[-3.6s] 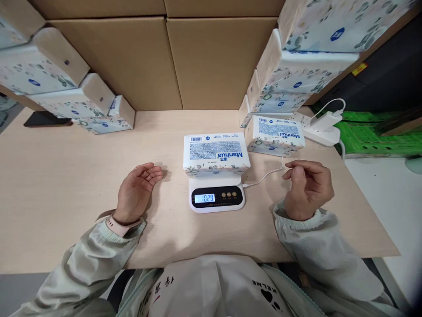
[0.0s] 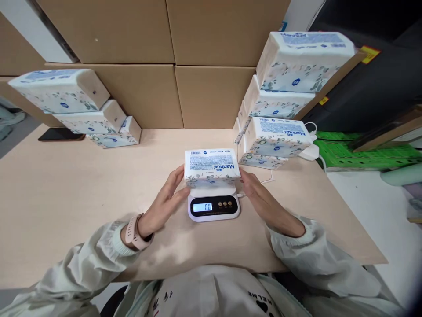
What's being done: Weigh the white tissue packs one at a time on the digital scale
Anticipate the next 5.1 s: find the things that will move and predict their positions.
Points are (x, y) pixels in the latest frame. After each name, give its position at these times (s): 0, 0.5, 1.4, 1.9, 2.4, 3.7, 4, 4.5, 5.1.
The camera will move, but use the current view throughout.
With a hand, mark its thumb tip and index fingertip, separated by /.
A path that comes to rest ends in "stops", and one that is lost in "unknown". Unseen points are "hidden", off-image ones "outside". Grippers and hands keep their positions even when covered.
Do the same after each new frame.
white Manhua tissue pack: (212, 167) (301, 116) stops
white Manhua tissue pack: (61, 91) (61, 91) (61, 91) (61, 91) (61, 91) (61, 91) (61, 91) (117, 113) (199, 145)
left hand: (189, 186)/(189, 163) (149, 175)/(155, 171) (154, 175)/(158, 172) (153, 175)/(158, 173) (152, 175)/(158, 172) (161, 87)/(141, 62) unknown
right hand: (243, 183)/(232, 165) (320, 179)/(297, 169) (321, 180)/(288, 171) (320, 180)/(287, 172) (298, 179)/(273, 173) (386, 148)/outside (400, 162)/(385, 145) unknown

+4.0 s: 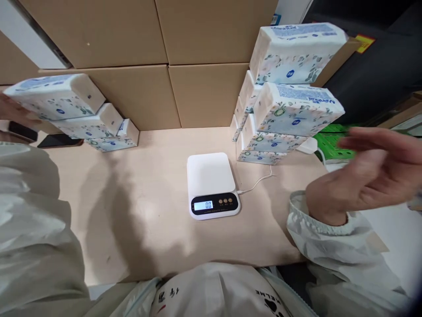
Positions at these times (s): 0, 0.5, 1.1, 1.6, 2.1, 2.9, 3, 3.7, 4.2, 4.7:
white Manhua tissue pack: (56, 96) (135, 123) (195, 143) (213, 165) stops

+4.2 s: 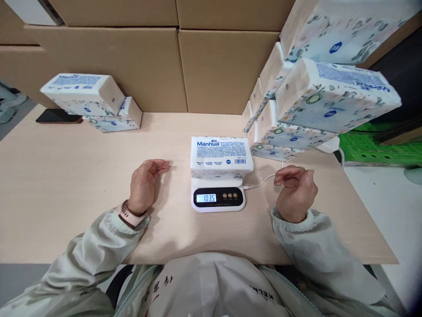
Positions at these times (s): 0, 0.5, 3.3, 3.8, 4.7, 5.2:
white Manhua tissue pack: (82, 94) (82, 94) (86, 95) (118, 78) (219, 153) (219, 153)
left hand: (151, 160)/(163, 163) (152, 160)/(162, 163) (62, 88)/(58, 90) (68, 84)/(104, 89) (146, 160)/(155, 159) (147, 162)/(155, 160)
right hand: (316, 170)/(277, 174) (315, 170)/(277, 174) (86, 60)/(98, 85) (149, 80)/(135, 86) (339, 189)/(298, 175) (337, 194)/(297, 181)

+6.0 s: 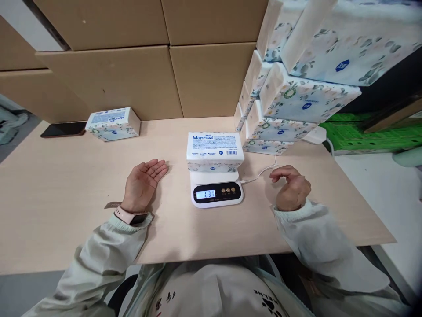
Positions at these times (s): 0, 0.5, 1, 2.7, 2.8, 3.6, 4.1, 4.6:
white Manhua tissue pack: (215, 151) (215, 151) (214, 151) (335, 183) stops
white Manhua tissue pack: (113, 124) (113, 124) (113, 124) (113, 124) (135, 157) (217, 152) stops
left hand: (146, 163)/(156, 162) (143, 160)/(158, 162) (188, 156)/(194, 147) (79, 147)/(108, 150) (85, 149)/(118, 151) (176, 157)/(203, 144) (145, 162)/(156, 159) (149, 162)/(157, 158)
right hand: (299, 176)/(271, 177) (296, 183)/(269, 183) (238, 160)/(231, 143) (148, 152)/(146, 158) (142, 147)/(147, 153) (247, 163)/(242, 148) (278, 175)/(277, 157) (319, 172)/(355, 143)

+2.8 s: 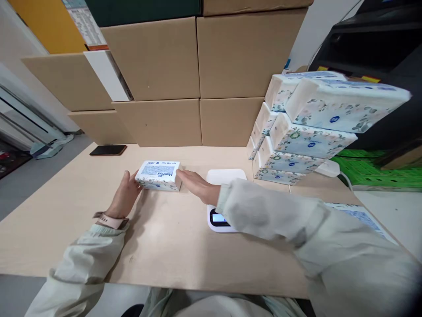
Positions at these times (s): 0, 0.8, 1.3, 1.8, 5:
white Manhua tissue pack: (344, 106) (344, 106) (344, 106) (344, 106) (272, 160)
white Manhua tissue pack: (159, 175) (233, 177) (385, 216) stops
left hand: (130, 167)/(150, 170) (205, 179)/(223, 169) (173, 181)/(179, 178) (175, 181)/(181, 178) (213, 174)/(245, 158)
right hand: (174, 168)/(173, 173) (262, 189)/(257, 175) (293, 203)/(290, 186) (332, 203)/(360, 179) (320, 200)/(301, 157)

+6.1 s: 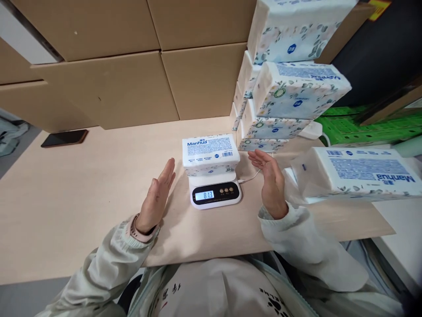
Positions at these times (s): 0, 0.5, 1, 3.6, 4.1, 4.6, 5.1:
white Manhua tissue pack: (300, 91) (300, 91) (300, 91) (216, 153) stops
left hand: (154, 175)/(174, 159) (154, 177)/(174, 161) (154, 175)/(175, 160) (181, 166)/(200, 147) (159, 172)/(172, 160) stops
right hand: (268, 161)/(255, 151) (268, 162)/(254, 151) (266, 162)/(250, 153) (245, 164)/(245, 144) (271, 165)/(261, 153) (272, 165)/(257, 156) (271, 163)/(256, 156)

